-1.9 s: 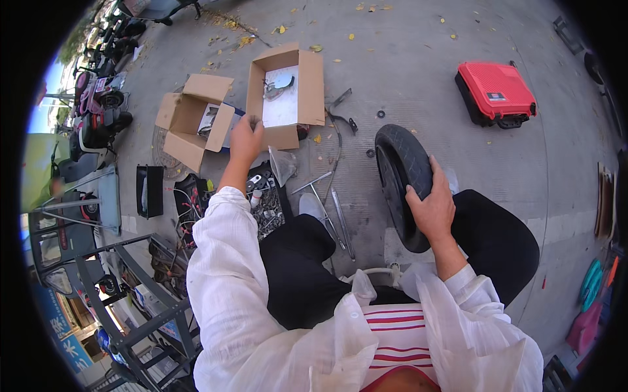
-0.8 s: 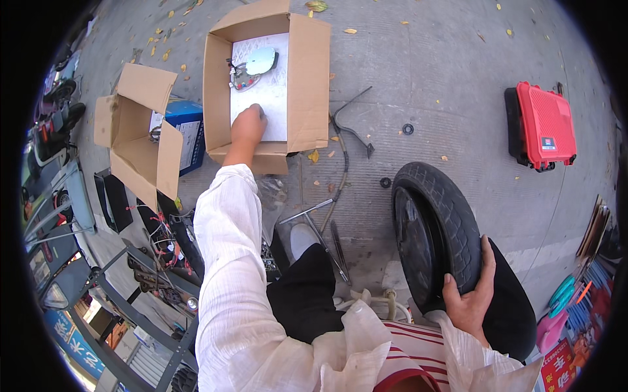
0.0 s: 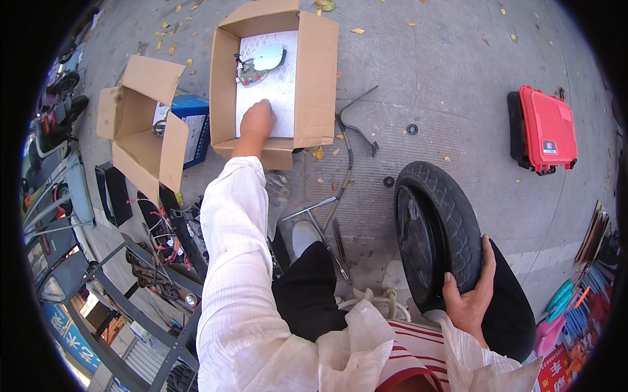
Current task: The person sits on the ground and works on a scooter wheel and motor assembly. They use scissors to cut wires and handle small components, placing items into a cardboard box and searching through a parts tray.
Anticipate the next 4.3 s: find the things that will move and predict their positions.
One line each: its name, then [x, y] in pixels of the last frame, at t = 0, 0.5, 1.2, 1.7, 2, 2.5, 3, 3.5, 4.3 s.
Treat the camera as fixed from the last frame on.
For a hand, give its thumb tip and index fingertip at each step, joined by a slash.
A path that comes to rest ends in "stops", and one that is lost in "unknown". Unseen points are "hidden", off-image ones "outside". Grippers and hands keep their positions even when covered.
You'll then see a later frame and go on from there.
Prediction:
black scooter wheel with tire: [439, 235] [439, 236] [438, 233] [441, 241] [452, 253] [443, 272] [444, 263] [413, 261] [398, 257]
round scooter display panel with wiring: [250, 73] [250, 73] [249, 72] [256, 81] [242, 71] [179, 285] outside outside [382, 387]
translucent oval display cover: [269, 57] [269, 57] [269, 57] [262, 67] [270, 86] [339, 238] [366, 386] [390, 386] [430, 339]
left hand: [269, 113]/[265, 111] [263, 113]/[264, 110] [262, 98]/[260, 82] [250, 84]/[245, 84] [205, 66]/[215, 61] [85, 296]/[88, 292] outside outside outside
right hand: [453, 278]/[488, 238] [454, 278]/[487, 239] [455, 275]/[488, 235] [458, 278]/[491, 240] [478, 270]/[503, 242] [461, 275]/[477, 255] [474, 275]/[477, 260] [410, 288]/[397, 281] [463, 367]/[450, 347]

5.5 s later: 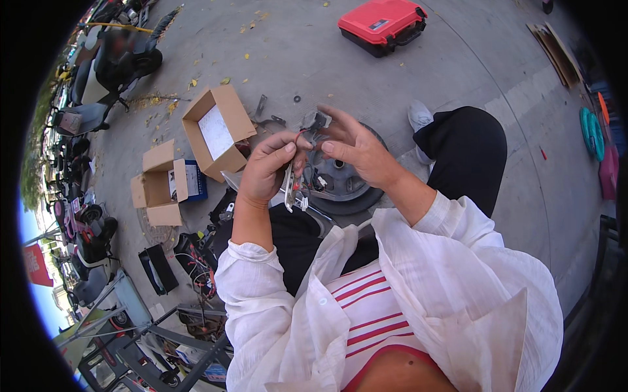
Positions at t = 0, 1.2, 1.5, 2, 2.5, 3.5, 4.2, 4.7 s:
round scooter display panel with wiring: [295, 186] [307, 166] [299, 157] [274, 155] [280, 134] [301, 117] [268, 143] [256, 158]
orange-handled scissors: hidden hidden hidden [431, 233] [428, 233] [455, 215] [356, 100] [290, 134]
left hand: [290, 146]/[305, 147] [290, 138]/[290, 137] [276, 126]/[279, 125] [237, 126]/[244, 125] [247, 102]/[254, 103] [261, 94]/[262, 87] [254, 115]/[256, 105] [250, 131]/[249, 123]
right hand: [327, 144]/[321, 110] [349, 127]/[339, 119] [549, 90]/[540, 79] [450, 208]/[448, 210] [422, 233]/[426, 242] [447, 212]/[445, 216] [360, 97]/[380, 129] [288, 125]/[327, 154]

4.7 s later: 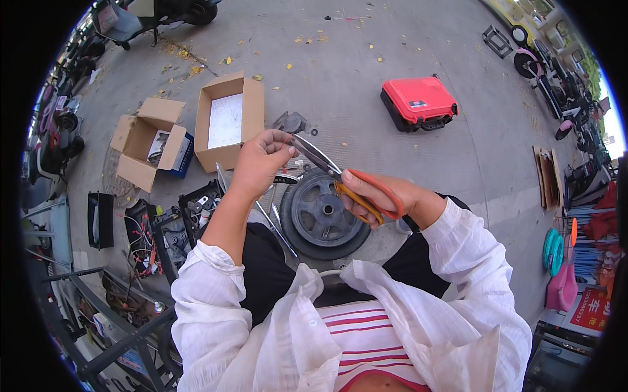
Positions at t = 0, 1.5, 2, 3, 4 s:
round scooter display panel with wiring: [284, 176] [294, 167] [295, 159] [318, 127] [221, 120]
orange-handled scissors: [339, 176] [345, 172] [357, 163] [335, 175] [377, 158]
left hand: [293, 149]/[293, 140] [291, 147]/[286, 124] [275, 135]/[282, 144] [286, 133]/[298, 138] [210, 103]/[217, 105]
right hand: [346, 169]/[358, 208] [341, 172]/[357, 205] [361, 158]/[366, 195] [345, 163]/[340, 210] [388, 147]/[376, 189]

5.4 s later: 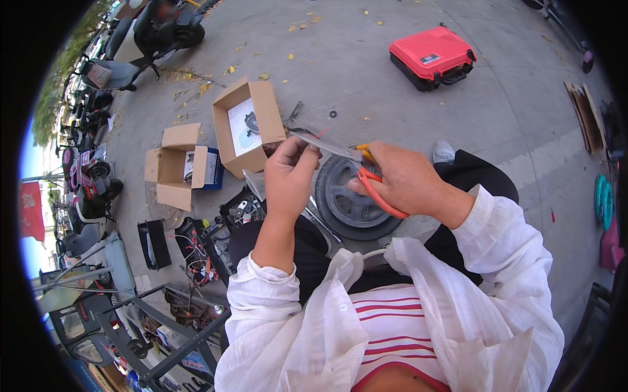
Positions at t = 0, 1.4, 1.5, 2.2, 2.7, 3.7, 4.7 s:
orange-handled scissors: [357, 159] [354, 145] [355, 145] [358, 149] stops
short thin red wire: [321, 134] [321, 124] [321, 124] stops
left hand: [314, 144]/[320, 141] [313, 136]/[315, 128] [313, 137]/[315, 128] [337, 147]/[327, 142] [343, 142]/[322, 149] [343, 142]/[329, 149] [343, 141]/[333, 151]
right hand: [356, 187]/[375, 160] [346, 180]/[380, 147] [346, 180]/[380, 146] [349, 181]/[378, 154] [347, 179]/[373, 166] stops

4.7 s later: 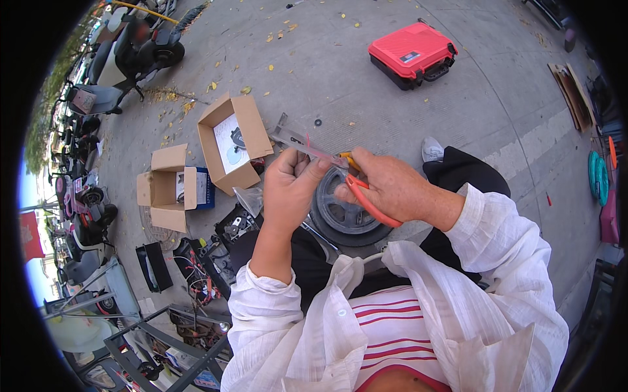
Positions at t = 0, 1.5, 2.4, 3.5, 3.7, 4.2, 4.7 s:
orange-handled scissors: [342, 164] [355, 133] [365, 119] [346, 154] stops
short thin red wire: [307, 141] [343, 169] [341, 153] [293, 139] [305, 139] stops
left hand: [325, 156]/[317, 167] [337, 172]/[346, 182] [323, 158]/[329, 148] [298, 145]/[297, 145] [305, 151]/[307, 147] [303, 148]/[303, 144] [299, 150]/[303, 146]
right hand: [334, 196]/[362, 174] [351, 164]/[354, 164] [353, 148]/[359, 154] [340, 188]/[370, 155] [337, 191]/[368, 157] stops

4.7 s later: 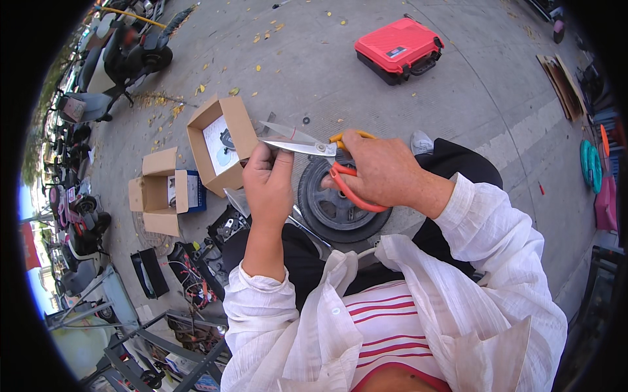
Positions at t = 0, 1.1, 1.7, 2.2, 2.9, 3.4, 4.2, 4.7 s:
orange-handled scissors: [330, 151] [332, 156] [341, 125] [331, 152] [330, 153] [329, 156] [331, 155] [352, 121]
left hand: [285, 145]/[289, 142] [310, 149]/[297, 148] [299, 152]/[296, 163] [288, 146]/[292, 143] [292, 153]/[301, 161] [312, 155]/[301, 160] [316, 152]/[304, 156] [303, 153]/[301, 166]
right hand: [325, 187]/[356, 153] [327, 188]/[355, 164] [330, 148]/[348, 147] [327, 190]/[348, 157] [327, 192]/[353, 156] [324, 192]/[349, 160] [323, 191]/[348, 165] [334, 148]/[345, 147]

